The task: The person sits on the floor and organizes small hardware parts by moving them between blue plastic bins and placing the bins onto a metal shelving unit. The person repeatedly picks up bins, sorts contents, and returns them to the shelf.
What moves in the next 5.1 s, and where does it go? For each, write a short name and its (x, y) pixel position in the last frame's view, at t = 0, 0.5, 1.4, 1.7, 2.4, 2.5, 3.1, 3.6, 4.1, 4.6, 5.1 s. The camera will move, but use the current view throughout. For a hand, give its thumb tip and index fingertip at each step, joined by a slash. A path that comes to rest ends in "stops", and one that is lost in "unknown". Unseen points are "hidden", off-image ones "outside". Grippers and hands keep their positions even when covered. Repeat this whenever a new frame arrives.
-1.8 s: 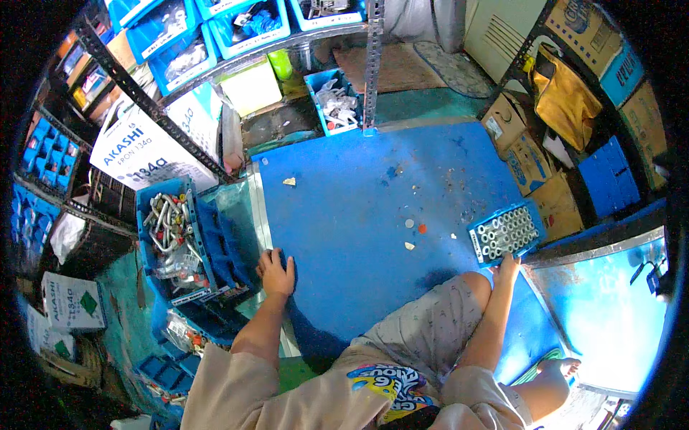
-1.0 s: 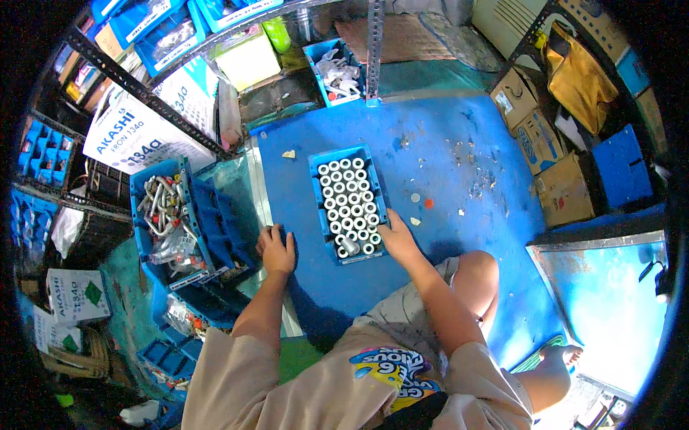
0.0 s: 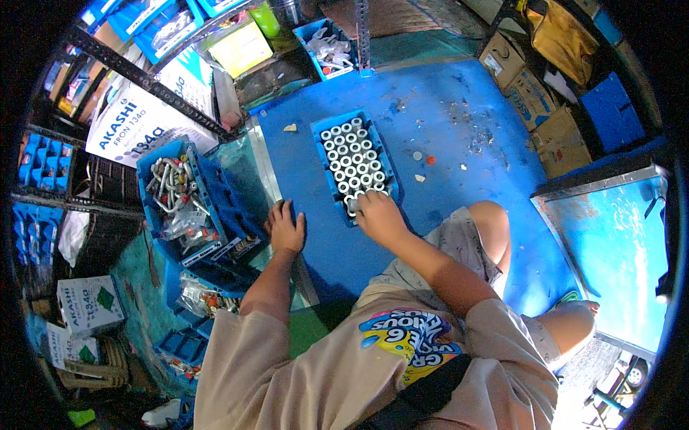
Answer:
blue bin full of metal ferrules: (354, 163) (354, 163) (354, 163) (363, 169) (249, 87) (248, 85) (229, 82) stops
blue bin of elbow fittings and a plastic bag: (181, 201) (181, 201) (181, 201) (181, 201) (181, 201) (181, 201) (181, 201) (185, 203) (182, 202) (174, 199) (245, 144)
left hand: (301, 215)/(288, 201) (302, 216)/(289, 202) (304, 219)/(290, 204) (307, 221)/(292, 206) (313, 225)/(300, 210) (314, 226)/(301, 212) (315, 226)/(303, 213) (313, 223)/(300, 205) (313, 221)/(296, 204) (313, 222)/(296, 204) (313, 217)/(302, 207)
right hand: (360, 214)/(364, 205) (357, 205)/(360, 200) (390, 192)/(395, 176) (395, 192)/(400, 177) (273, 88)/(272, 85) (269, 87)/(269, 83) (247, 158)/(253, 161) (217, 220)/(219, 192) (210, 214)/(214, 189) (199, 202)/(192, 193) (294, 145)/(284, 124)

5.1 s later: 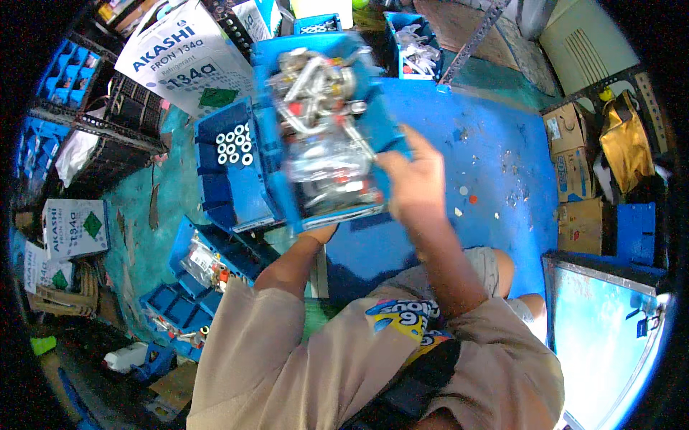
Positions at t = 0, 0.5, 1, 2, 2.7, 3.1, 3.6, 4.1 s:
blue bin of elbow fittings and a plastic bag: (323, 129) (482, 182) (490, 180) stops
stacked pair of blue bins with a few ferrules: (235, 167) (235, 167) (235, 167) (235, 167) (240, 169) (239, 164) (290, 120) (369, 123)
left hand: (344, 210)/(335, 195) (336, 210)/(327, 190) (338, 215)/(329, 195) (339, 216)/(328, 193) (342, 214)/(329, 191) (336, 215)/(325, 199) (333, 207)/(329, 191) (324, 205)/(324, 190)
right hand: (382, 157)/(376, 127) (497, 207)/(497, 199) (368, 110)/(382, 83) (288, 154)/(290, 150) (269, 162)/(279, 174) (266, 153)/(275, 165) (326, 112)/(329, 124) (403, 136)/(402, 140)

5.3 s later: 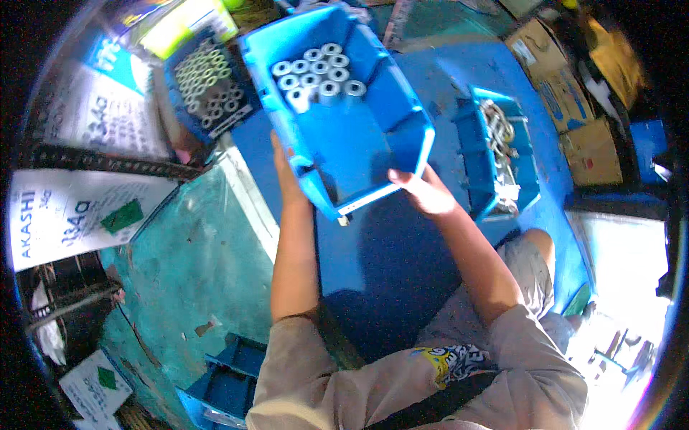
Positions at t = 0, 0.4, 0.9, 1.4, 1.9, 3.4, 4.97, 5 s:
stacked pair of blue bins with a few ferrules: (336, 107) (311, 87) (313, 100) (315, 98) (316, 85) (281, 54) (269, 45) (264, 24)
left hand: (290, 142)/(298, 130) (284, 125)/(281, 112) (269, 124)/(275, 106) (272, 121)/(263, 109) (287, 136)/(269, 104) (289, 148)/(269, 125) (280, 134)/(270, 123) (279, 134)/(271, 124)
right hand: (385, 178)/(383, 160) (380, 143)/(374, 122) (339, 191)/(373, 132) (315, 189)/(365, 133) (336, 170)/(361, 124) (325, 87)/(327, 73) (334, 93)/(339, 81) (333, 97)/(338, 85)

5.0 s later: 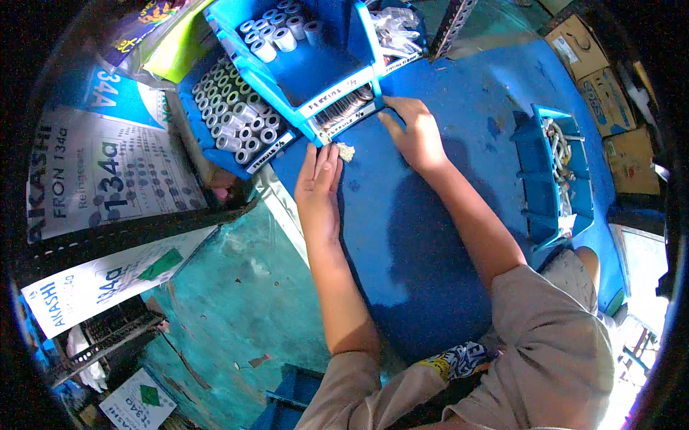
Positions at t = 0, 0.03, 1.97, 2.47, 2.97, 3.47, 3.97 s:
stacked pair of blue bins with a few ferrules: (307, 59) (294, 34) stops
left hand: (330, 161)/(314, 144) (329, 161)/(315, 144) (347, 157)/(331, 145) (317, 269)/(286, 273) (334, 270)/(294, 278) (330, 264)/(291, 271) (336, 270)/(295, 277)

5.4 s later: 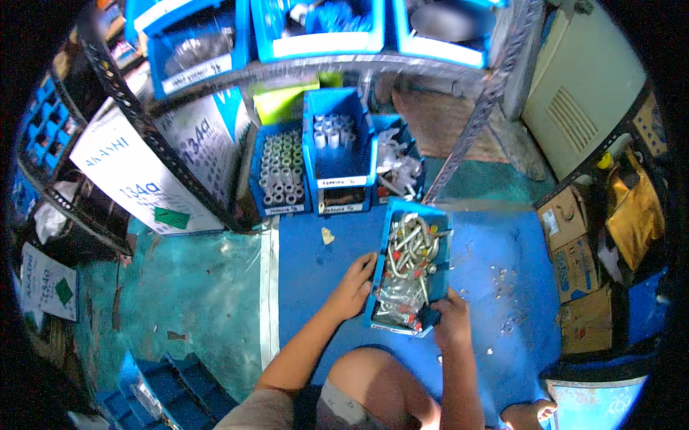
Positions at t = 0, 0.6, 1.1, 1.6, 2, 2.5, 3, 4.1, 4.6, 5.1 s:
blue bin of elbow fittings and a plastic bag: (409, 269) (335, 235) (266, 217) (257, 209) (260, 216) (286, 220) (252, 200) (271, 148) (264, 147) (264, 147)
left hand: (376, 283)/(378, 255) (294, 271)/(338, 243) (264, 244)/(300, 219) (268, 256)/(300, 228) (243, 257)/(294, 225) (284, 260)/(307, 241) (252, 245)/(276, 219) (265, 256)/(274, 264) (322, 251)/(319, 261) (305, 252)/(299, 262)
right hand: (434, 304)/(429, 293) (383, 305)/(372, 275) (314, 246)/(322, 221) (263, 265)/(295, 200) (292, 208)/(326, 183) (326, 215)/(333, 204) (301, 174)/(312, 174) (312, 120)/(317, 116) (363, 164)/(368, 145) (476, 326)/(484, 308)

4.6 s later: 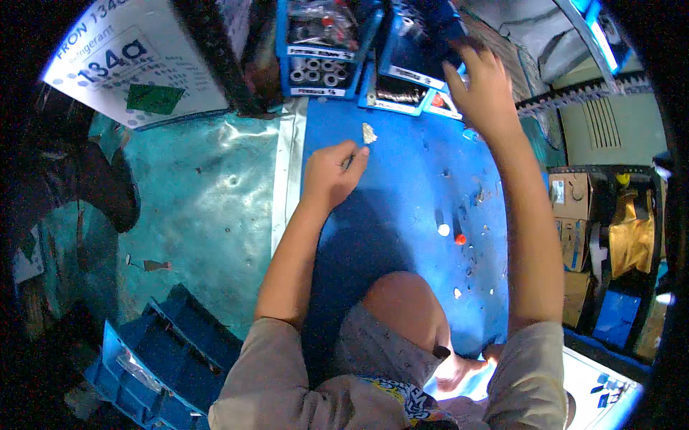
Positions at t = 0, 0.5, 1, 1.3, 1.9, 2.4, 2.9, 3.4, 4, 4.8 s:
stacked blue bins of color-capped fittings: (167, 355) (167, 355) (167, 355) (167, 355) (182, 343) (182, 335) (217, 279) (304, 194) (323, 219) (296, 199)
left hand: (360, 150)/(351, 162) (340, 148)/(326, 160) (294, 356)/(283, 338) (304, 355)/(292, 333) (304, 355)/(293, 335) (301, 358)/(290, 337) (291, 360)/(279, 338) (282, 360)/(273, 339) (254, 306)/(248, 299) (257, 202)/(294, 208)
right hand: (448, 67)/(455, 51) (482, 264)/(493, 248) (578, 396)/(612, 347) unknown

